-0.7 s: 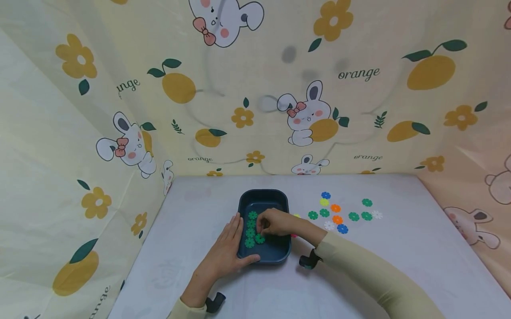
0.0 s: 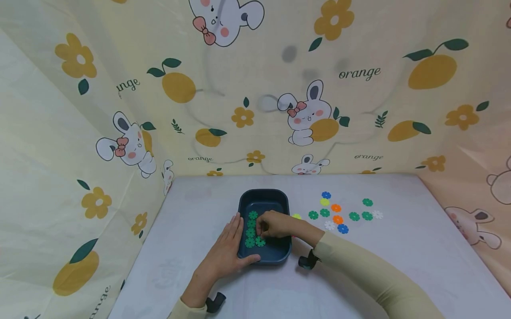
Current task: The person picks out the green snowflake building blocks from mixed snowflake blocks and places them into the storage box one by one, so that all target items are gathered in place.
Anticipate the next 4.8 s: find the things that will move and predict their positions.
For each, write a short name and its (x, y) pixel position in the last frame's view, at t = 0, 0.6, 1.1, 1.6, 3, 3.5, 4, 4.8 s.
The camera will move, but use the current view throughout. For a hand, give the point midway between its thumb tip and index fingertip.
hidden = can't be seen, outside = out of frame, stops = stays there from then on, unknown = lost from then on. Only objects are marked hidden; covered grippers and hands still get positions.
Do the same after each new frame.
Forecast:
green snowflake block: (314, 214) (314, 214) hidden hidden (313, 214) (313, 217) (312, 207) (288, 210)
right hand: (264, 236) (264, 233) (279, 218) (301, 210) (317, 214) (320, 213) (318, 205) (294, 207)

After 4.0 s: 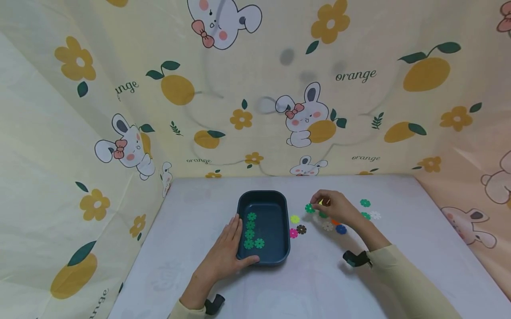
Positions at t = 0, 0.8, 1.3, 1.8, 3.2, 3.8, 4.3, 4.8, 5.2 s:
green snowflake block: (310, 208) (286, 211) (271, 216) (261, 224) (260, 235) stops
right hand: (316, 206) (292, 208) (277, 213) (266, 220) (264, 228) (270, 218) (298, 210) (319, 210) (328, 213)

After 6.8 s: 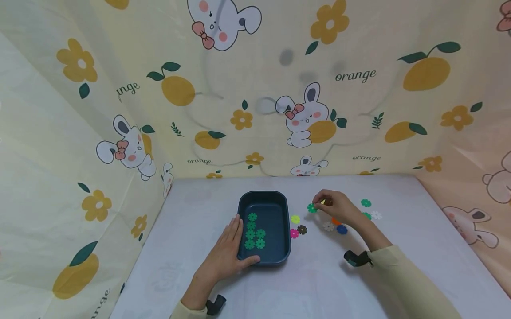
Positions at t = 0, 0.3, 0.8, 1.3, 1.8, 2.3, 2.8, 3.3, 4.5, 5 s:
green snowflake block: (311, 208) (299, 206) (280, 211) (266, 216) (261, 221) (260, 223) stops
right hand: (319, 206) (307, 204) (286, 208) (272, 212) (267, 216) (265, 218) (265, 219) (264, 218) (311, 207) (341, 210)

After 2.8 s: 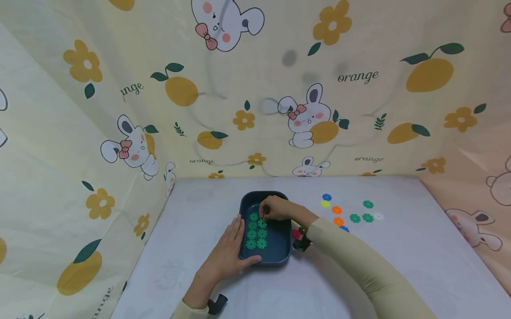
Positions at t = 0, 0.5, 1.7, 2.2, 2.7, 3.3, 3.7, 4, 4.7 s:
green snowflake block: (355, 218) (355, 218) (355, 218) (355, 218) (355, 218) (354, 217) (354, 217) (353, 217) (342, 214)
right hand: (267, 219) (266, 218) (313, 207) (343, 211) (357, 216) (360, 219) (360, 218) (359, 218) (348, 212)

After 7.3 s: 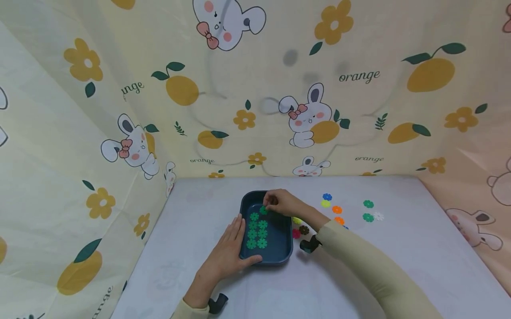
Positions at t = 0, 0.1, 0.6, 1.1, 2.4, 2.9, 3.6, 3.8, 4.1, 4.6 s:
right hand: (269, 207) (269, 208) (269, 210) (268, 211) (283, 201) (312, 200) (354, 206) (364, 209) (372, 214) (374, 219)

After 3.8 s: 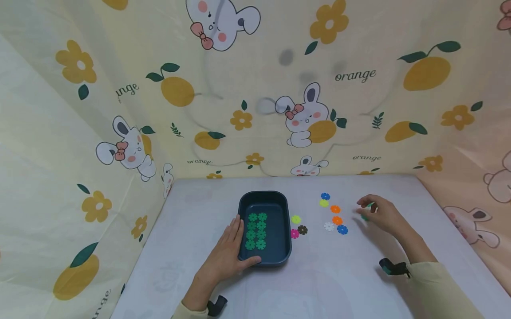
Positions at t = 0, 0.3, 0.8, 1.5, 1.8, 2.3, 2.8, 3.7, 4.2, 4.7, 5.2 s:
green snowflake block: (365, 216) (365, 216) (365, 216) (362, 216) (356, 214) (338, 211) (319, 211) (286, 217) (277, 222) (269, 231) (269, 241)
right hand: (362, 208) (370, 212) (372, 218) (370, 215) (362, 211) (345, 208) (326, 209) (293, 214) (283, 218) (274, 227) (273, 235)

